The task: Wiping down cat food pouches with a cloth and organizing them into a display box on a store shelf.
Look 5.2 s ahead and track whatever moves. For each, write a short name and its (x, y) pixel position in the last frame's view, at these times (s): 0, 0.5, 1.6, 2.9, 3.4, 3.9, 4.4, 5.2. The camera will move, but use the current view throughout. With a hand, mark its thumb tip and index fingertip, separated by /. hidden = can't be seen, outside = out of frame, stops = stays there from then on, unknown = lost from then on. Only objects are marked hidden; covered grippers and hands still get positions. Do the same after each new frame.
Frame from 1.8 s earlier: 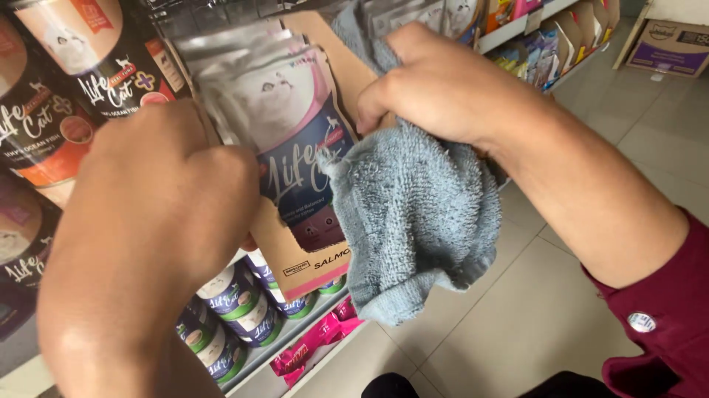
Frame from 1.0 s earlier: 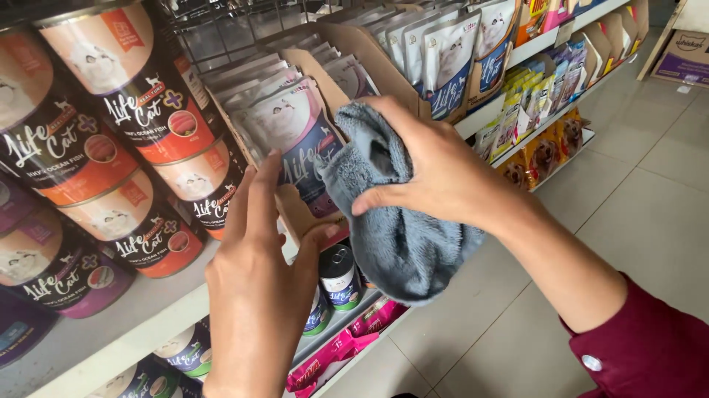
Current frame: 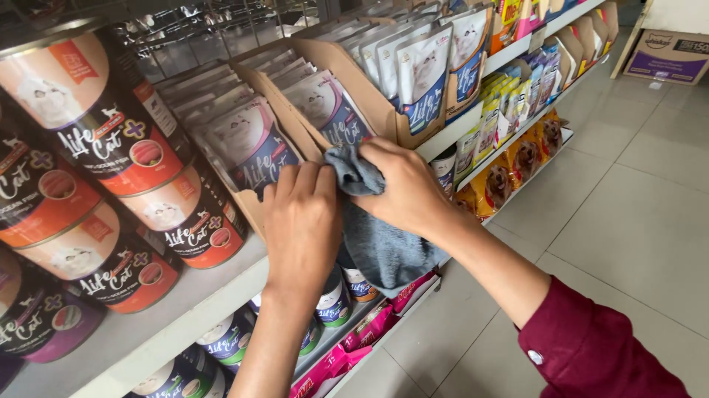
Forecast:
blue-grey cloth: (382, 232) (376, 223) (469, 285) (577, 323) (526, 321) (522, 355) (529, 357) (547, 332)
cardboard display box for purple pouches: (321, 111) (326, 106) (426, 127) (595, 217) (517, 244) (496, 291) (502, 284) (511, 292)
stack of purple Life Cat pouches: hidden hidden (421, 147) (569, 245) (505, 269) (492, 313) (499, 306) (508, 317)
left hand: (327, 183)/(333, 185) (314, 184)/(329, 188) (350, 188)/(395, 184) (518, 228)/(535, 215) (467, 293)/(488, 288) (457, 281)/(478, 285) (492, 294)/(488, 267) (497, 309)/(496, 287)
right hand: (358, 196)/(353, 158) (372, 181)/(356, 140) (450, 258)/(478, 230) (589, 320)/(577, 309) (505, 311)/(500, 304) (488, 347)/(484, 342) (499, 345)/(496, 340) (533, 306)/(534, 289)

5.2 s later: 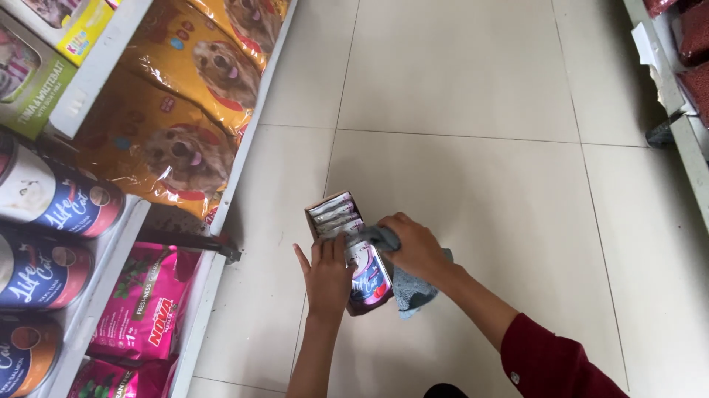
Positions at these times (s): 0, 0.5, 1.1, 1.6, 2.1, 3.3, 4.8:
blue-grey cloth: (408, 276) (415, 289) (429, 260) (424, 254) (398, 236) (422, 241) (436, 258)
stack of purple Life Cat pouches: (366, 271) (371, 278) (410, 216) (408, 212) (385, 209) stops
bunch of purple Life Cat pouches: hidden hidden (358, 250) (358, 250) (356, 230) (408, 204) (413, 200)
purple Life Cat pouch: hidden hidden hidden hidden hidden (344, 223) (363, 245)
left hand: (351, 266)/(341, 241) (356, 273)/(357, 253) (334, 243)/(330, 225) (345, 249)/(338, 230) (325, 208)/(316, 202) (334, 230)/(331, 227) (324, 289)/(312, 264)
right hand: (383, 252)/(379, 228) (387, 267)/(371, 252) (428, 221)/(447, 226) (412, 218)/(424, 199) (392, 208)/(395, 195) (410, 208)/(416, 184) (423, 216)/(433, 197)

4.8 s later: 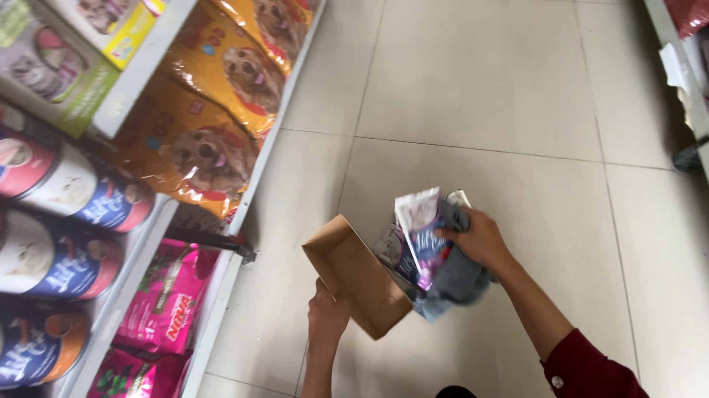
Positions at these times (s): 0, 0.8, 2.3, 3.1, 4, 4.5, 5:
blue-grey cloth: (454, 276) (360, 308) (366, 327) (447, 330) (437, 307) (422, 276) (438, 286)
cardboard display box for purple pouches: (357, 276) (316, 217) (294, 262) (324, 261) stops
purple Life Cat pouch: (424, 234) (444, 263) stops
purple Life Cat pouch: (393, 250) (393, 250) (393, 250) (373, 298) (385, 279) (410, 327) (418, 330)
left hand: (339, 303)/(327, 277) (248, 283)/(253, 266) (307, 315)/(277, 295) (410, 304)/(358, 274) (347, 292)/(404, 277) (376, 286)/(403, 274) (386, 293)/(411, 288)
right hand: (441, 233)/(452, 214) (361, 241)/(356, 244) (367, 313)/(364, 287) (430, 295)/(432, 288) (393, 307)/(400, 255) (364, 272)/(377, 222) (424, 227)/(420, 222)

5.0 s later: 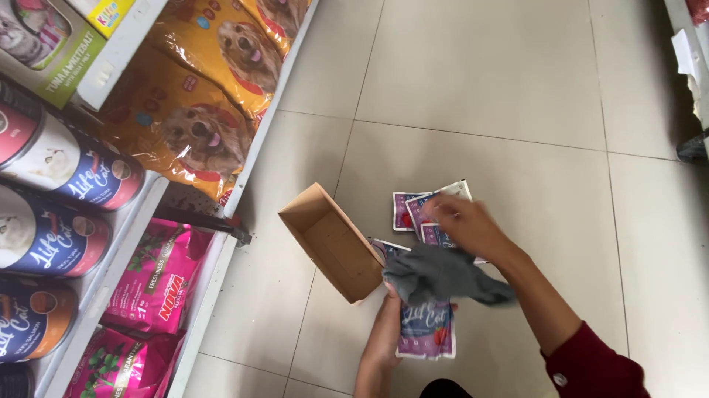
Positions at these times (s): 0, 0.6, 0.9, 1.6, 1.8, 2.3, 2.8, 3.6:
blue-grey cloth: (441, 276) (449, 260) (463, 228) (459, 212) (456, 209) (434, 249) (415, 251) (392, 259)
purple Life Cat pouch: (425, 315) (414, 292) (409, 281) (412, 290) (401, 279) (419, 293) (408, 295) (389, 290)
left hand: (389, 281)/(413, 277) (374, 269)/(414, 263) (358, 267)/(403, 253) (381, 278)/(408, 274) (354, 269)/(394, 256) (378, 276)/(410, 272) (365, 274)/(396, 249) (355, 270)/(386, 250)
right hand: (430, 215)/(426, 211) (468, 252)/(456, 237) (466, 251)/(475, 216) (465, 197)/(449, 203) (456, 249)/(456, 238) (424, 223)/(426, 208) (391, 283)/(381, 251) (395, 325)/(394, 275)

